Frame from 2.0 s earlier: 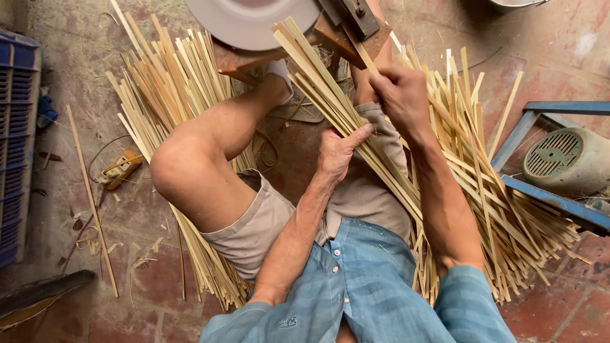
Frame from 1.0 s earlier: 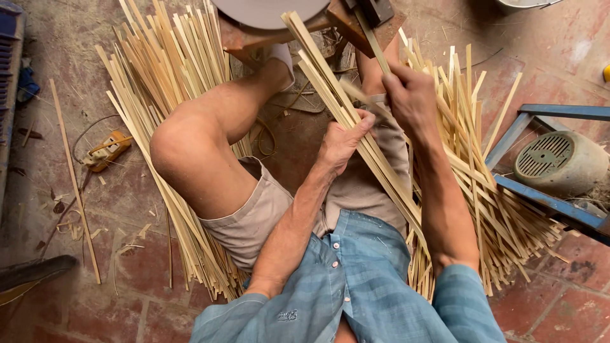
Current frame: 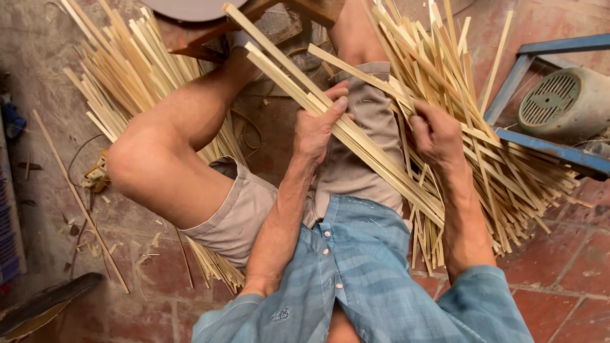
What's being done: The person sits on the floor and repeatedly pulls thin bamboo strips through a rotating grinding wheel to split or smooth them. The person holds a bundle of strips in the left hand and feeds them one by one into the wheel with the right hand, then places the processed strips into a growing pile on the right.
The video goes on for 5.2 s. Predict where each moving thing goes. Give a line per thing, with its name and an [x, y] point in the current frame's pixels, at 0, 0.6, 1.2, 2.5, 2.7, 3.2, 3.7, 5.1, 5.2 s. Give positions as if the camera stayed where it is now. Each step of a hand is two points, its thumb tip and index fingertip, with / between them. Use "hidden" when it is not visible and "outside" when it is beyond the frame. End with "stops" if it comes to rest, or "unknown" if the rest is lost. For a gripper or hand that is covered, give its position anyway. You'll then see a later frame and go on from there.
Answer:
bundle of bamboo strips: [338, 126] [327, 114] [341, 113] [334, 126] [342, 126] [338, 127] [336, 126] [337, 126] [342, 119]
thin bamboo strip: [405, 100] [472, 76] hidden hidden hidden hidden hidden hidden hidden
thin bamboo strip: hidden hidden hidden hidden hidden [361, 66] [332, 30] hidden hidden
thin bamboo strip: hidden hidden hidden hidden hidden hidden hidden [373, 67] [408, 105]
left hand: [343, 99]/[346, 90] [335, 94]/[333, 94] [352, 98]/[351, 97] [335, 100]/[336, 100] [341, 101]/[345, 103] [342, 100]/[349, 107] [344, 101]/[350, 106] [356, 121]/[347, 115] [352, 115]/[346, 113]
right hand: [414, 115]/[413, 102] [466, 90]/[465, 85] [363, 110]/[360, 99] [394, 102]/[403, 104] [378, 127]/[381, 108] [370, 78]/[365, 65] [336, 39]/[335, 49] [380, 74]/[376, 74] [411, 102]/[408, 96]

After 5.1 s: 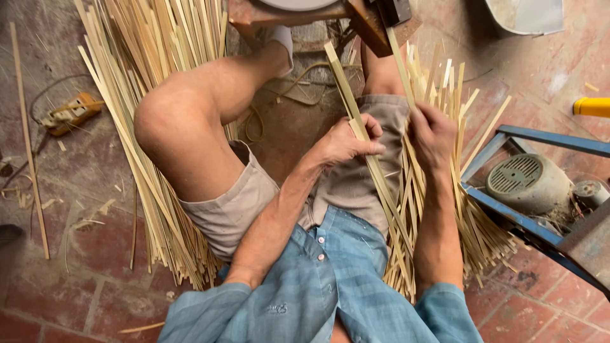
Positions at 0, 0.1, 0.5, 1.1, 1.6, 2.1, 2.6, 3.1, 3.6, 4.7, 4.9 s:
bundle of bamboo strips: [364, 143] [371, 138] [370, 131] [357, 125] [368, 139] [368, 135] [366, 135] [358, 144] [359, 139] [342, 98] [350, 124]
thin bamboo strip: [410, 100] [429, 143] hidden hidden hidden hidden hidden hidden hidden hidden hidden
thin bamboo strip: hidden hidden hidden [391, 117] [408, 93] [404, 55] [397, 43] hidden hidden hidden hidden
thin bamboo strip: hidden hidden hidden hidden hidden hidden hidden [395, 114] [391, 48] hidden hidden
thin bamboo strip: hidden hidden hidden hidden hidden hidden hidden hidden hidden [389, 147] [418, 114]
left hand: [384, 144]/[376, 136] [383, 137]/[376, 133] [377, 128]/[381, 115] [370, 111]/[370, 108] [375, 117]/[377, 116] [379, 118]/[381, 116] [379, 119]/[380, 118] [369, 111]/[372, 109] [372, 110]/[376, 109] [361, 90]/[367, 94] [357, 88]/[362, 91]
right hand: [416, 108]/[409, 107] [434, 141]/[430, 135] [378, 148]/[375, 147] [394, 133]/[391, 130] [413, 105]/[409, 104] [407, 64]/[403, 60] [402, 59]/[399, 68] [399, 137]/[402, 121] [392, 61]/[398, 62] [400, 162]/[398, 152] [419, 140]/[426, 127]

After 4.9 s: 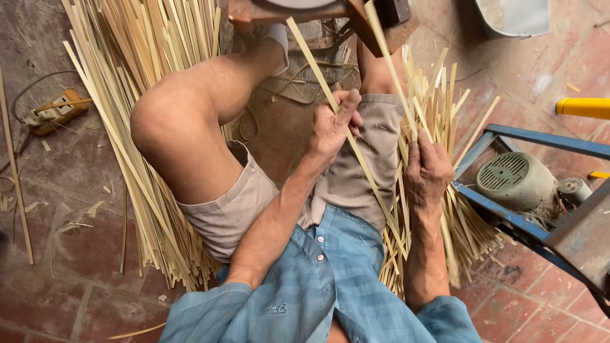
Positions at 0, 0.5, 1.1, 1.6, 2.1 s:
bundle of bamboo strips: [347, 131] [356, 140] [375, 141] hidden hidden
thin bamboo strip: [412, 124] [415, 142] [395, 64] hidden hidden
thin bamboo strip: hidden hidden hidden [383, 134] [405, 63]
left hand: [356, 97]/[359, 100] [354, 111]/[358, 103] [379, 128]/[381, 120] [382, 130]/[385, 123] [388, 134]/[392, 128]
right hand: [413, 149]/[420, 136] [417, 155]/[424, 143] [396, 85]/[402, 69] [394, 165]/[397, 156] [405, 88]/[410, 67]

